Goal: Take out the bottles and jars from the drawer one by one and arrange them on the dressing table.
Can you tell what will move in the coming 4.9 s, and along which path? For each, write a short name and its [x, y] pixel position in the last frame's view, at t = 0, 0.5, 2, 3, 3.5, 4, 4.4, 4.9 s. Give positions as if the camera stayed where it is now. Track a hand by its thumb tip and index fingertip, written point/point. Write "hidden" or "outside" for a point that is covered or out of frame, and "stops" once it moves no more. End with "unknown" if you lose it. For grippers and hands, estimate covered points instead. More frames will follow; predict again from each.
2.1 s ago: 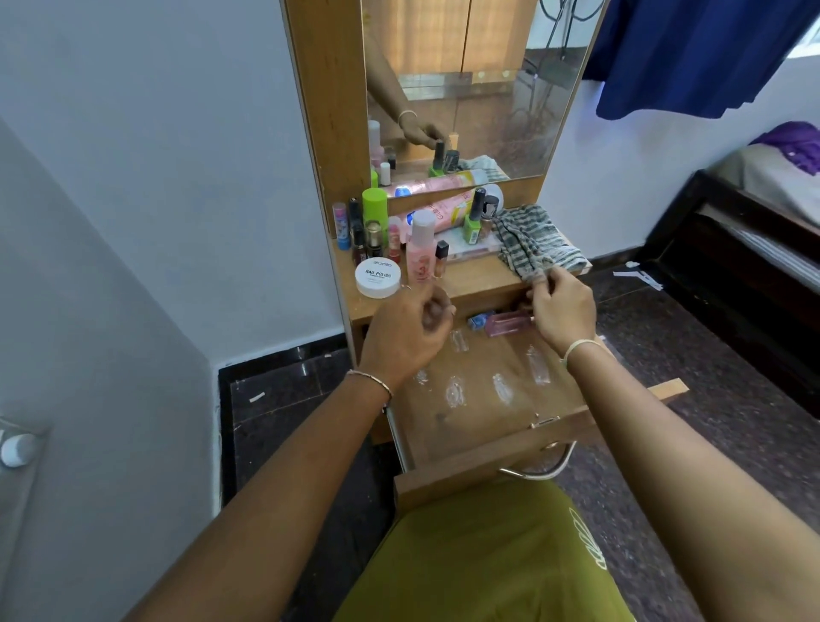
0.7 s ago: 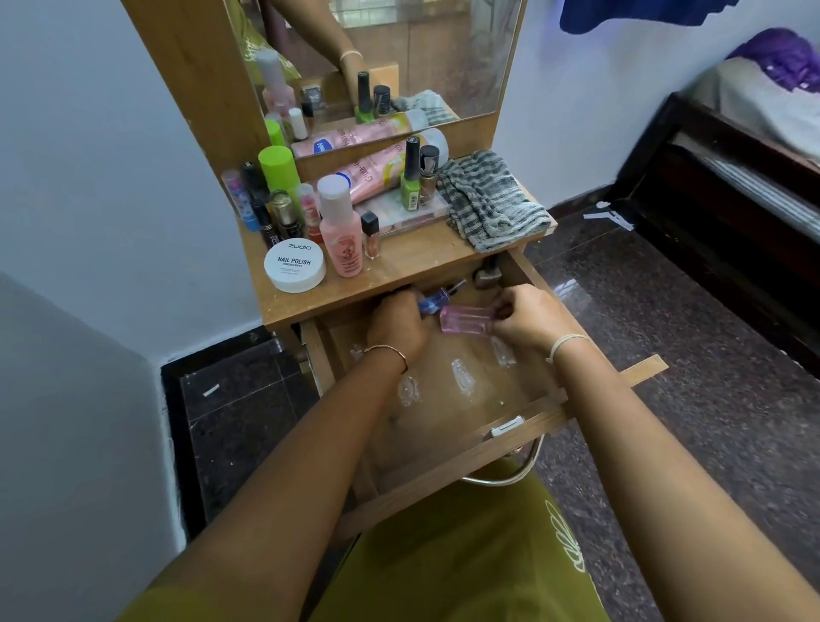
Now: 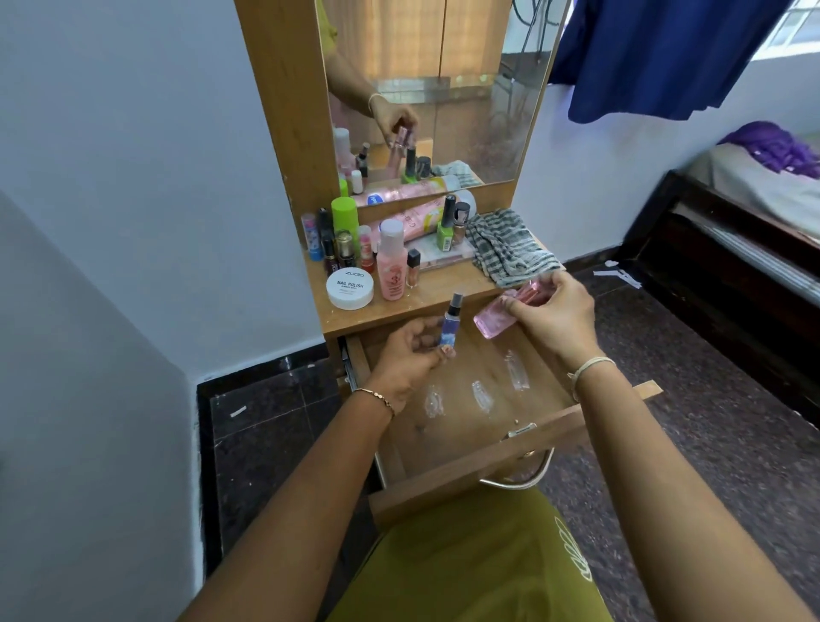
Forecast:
small blue spray bottle: [451, 323] [464, 259] [458, 264] stops
pink perfume bottle with metallic cap: [510, 309] [489, 253] [476, 252] stops
beige nail polish bottle with tall black cap: [505, 310] [505, 310] [505, 310] [514, 323] [458, 303] [429, 271] stops
left hand: [452, 355]/[446, 325] [469, 277]/[462, 259] [388, 340]/[395, 317] [363, 363]/[359, 349] [361, 358]/[351, 348] [361, 358]/[354, 353] [360, 357]/[353, 351] [360, 351]/[357, 347]
right hand: [505, 298]/[527, 288] [478, 238]/[499, 232] [526, 316]/[518, 304] [522, 306]/[531, 306] [466, 274]/[477, 273] [444, 245]/[424, 238] [442, 244]/[426, 229] [497, 218]/[507, 227]

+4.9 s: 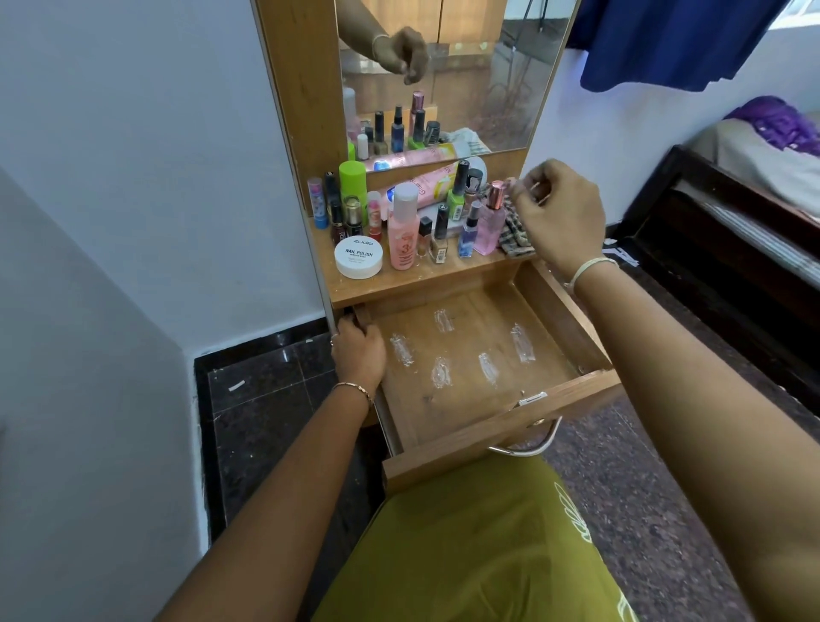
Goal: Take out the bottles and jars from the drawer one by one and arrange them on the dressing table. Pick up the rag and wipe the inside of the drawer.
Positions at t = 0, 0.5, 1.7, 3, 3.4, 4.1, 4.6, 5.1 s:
checkered rag: [515, 233] [520, 221] [547, 198] [468, 314] [381, 319] [428, 405] [397, 339] [495, 300]
right hand: [516, 181]/[525, 192] [516, 202]/[527, 187] [569, 189]/[568, 187] [482, 300]/[486, 297] [393, 326]/[392, 325] [429, 385]/[421, 378] [422, 338]/[405, 332] [511, 296]/[519, 278]

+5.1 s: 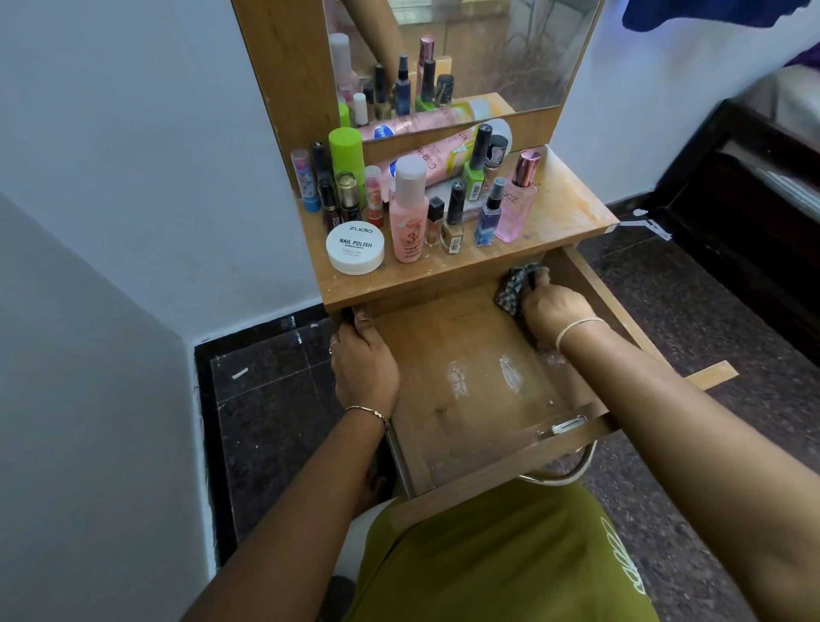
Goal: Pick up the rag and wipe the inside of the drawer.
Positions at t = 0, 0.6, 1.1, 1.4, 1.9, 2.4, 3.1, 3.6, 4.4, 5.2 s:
checkered rag: [516, 291] [541, 339] [418, 419] [425, 423] [392, 323] [499, 311] [529, 375] [428, 419] [532, 327] [424, 317]
right hand: [536, 289]/[545, 266] [569, 335]/[563, 329] [421, 385]/[412, 368] [435, 414]/[420, 391] [403, 350]/[391, 325] [517, 324]/[506, 298] [546, 374]/[540, 341] [439, 409]/[426, 375] [568, 312]/[562, 310] [435, 318]/[449, 309]

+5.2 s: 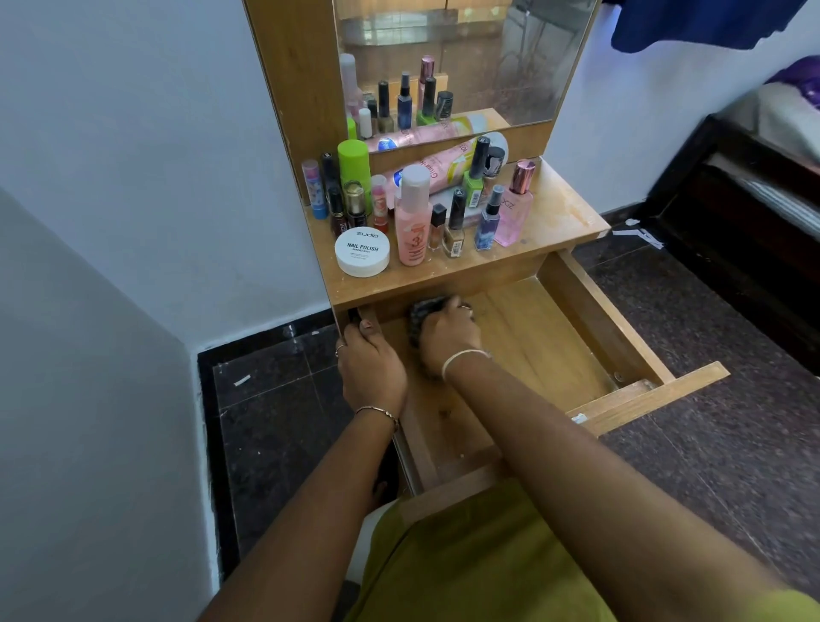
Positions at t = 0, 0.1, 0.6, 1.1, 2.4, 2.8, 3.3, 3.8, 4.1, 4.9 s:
checkered rag: [427, 319] [401, 331] [425, 366] [471, 442] [509, 437] [587, 396] [560, 358] [525, 314] [489, 325] [447, 421]
right hand: [437, 320]/[450, 312] [418, 328]/[423, 324] [437, 352]/[409, 353] [450, 430]/[440, 441] [484, 422]/[504, 441] [588, 386]/[604, 393] [557, 344]/[569, 326] [527, 318]/[542, 287] [487, 317]/[494, 301] [423, 410]/[422, 400]

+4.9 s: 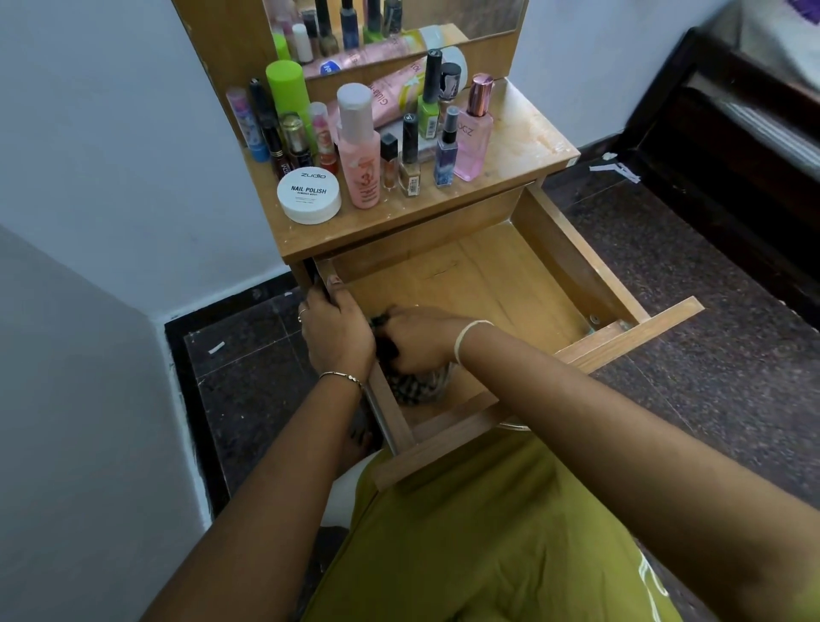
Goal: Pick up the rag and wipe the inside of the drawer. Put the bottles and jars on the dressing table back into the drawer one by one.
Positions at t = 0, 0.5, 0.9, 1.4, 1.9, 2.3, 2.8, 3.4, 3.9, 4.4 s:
pink perfume bottle with metallic cap: [473, 132] [473, 132] [473, 132] [473, 132] [473, 132] [473, 132] [473, 132] [473, 132] [475, 135] [503, 115]
checkered rag: [413, 369] [453, 366] [535, 317] [501, 262] [511, 261] [601, 166] [538, 35] [520, 62] stops
left hand: [328, 276]/[333, 284] [325, 275]/[332, 286] [326, 275]/[334, 286] [326, 274]/[332, 288] [391, 282]/[376, 255] [415, 260]/[420, 201] [399, 277]/[415, 228] [408, 263]/[423, 221] [409, 279]/[420, 230] [414, 265]/[424, 214]
right hand: [391, 361]/[390, 351] [467, 359]/[450, 330] [552, 299]/[548, 286] [519, 250]/[520, 245] [509, 269]/[521, 242] [573, 181]/[578, 156] [529, 78]/[534, 55] [525, 31]/[516, 58] [473, 93]/[481, 83] [521, 68]/[527, 62]

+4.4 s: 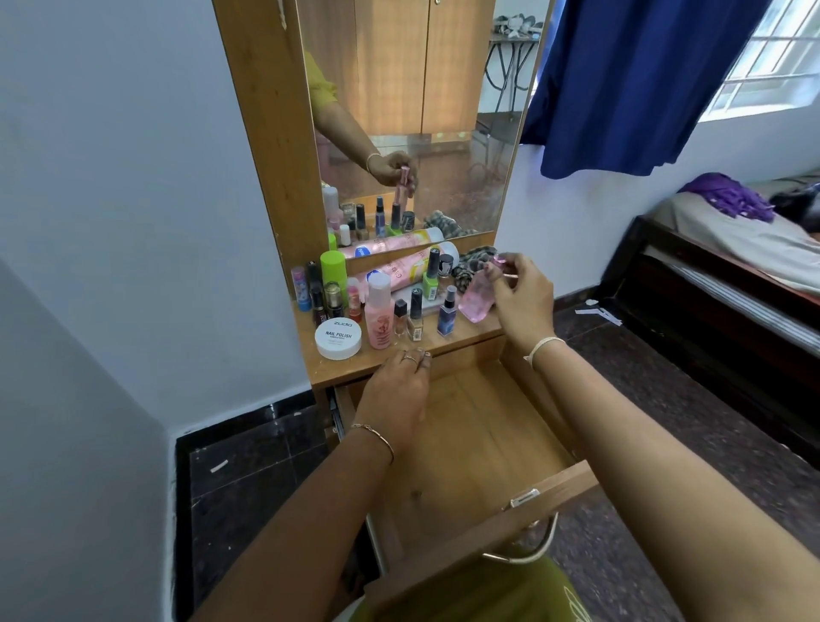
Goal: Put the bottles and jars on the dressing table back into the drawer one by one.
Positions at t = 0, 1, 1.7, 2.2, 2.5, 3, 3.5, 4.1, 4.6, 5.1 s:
pink perfume bottle with metallic cap: [480, 292] [504, 358] stops
pink bottle with white cap: [379, 312] [379, 312] [379, 312] [379, 312] [379, 312] [379, 312] [379, 310] [448, 371] [517, 402] [517, 396]
left hand: [415, 396]/[424, 356] [406, 410]/[418, 362] [408, 408]/[419, 362] [413, 406]/[421, 359] [418, 397]/[425, 349] [377, 317]/[343, 275] [381, 313]/[364, 286] [450, 378]/[438, 358] [516, 435]/[523, 425] [518, 428]/[533, 419]
right hand: [491, 265]/[496, 260] [502, 344]/[510, 344] [507, 341]/[521, 336] [503, 340]/[522, 335] [496, 355]/[517, 343] [418, 355]/[418, 340] [419, 353]/[414, 336] [443, 399]/[460, 374] [522, 408]/[534, 409] [530, 406]/[529, 400]

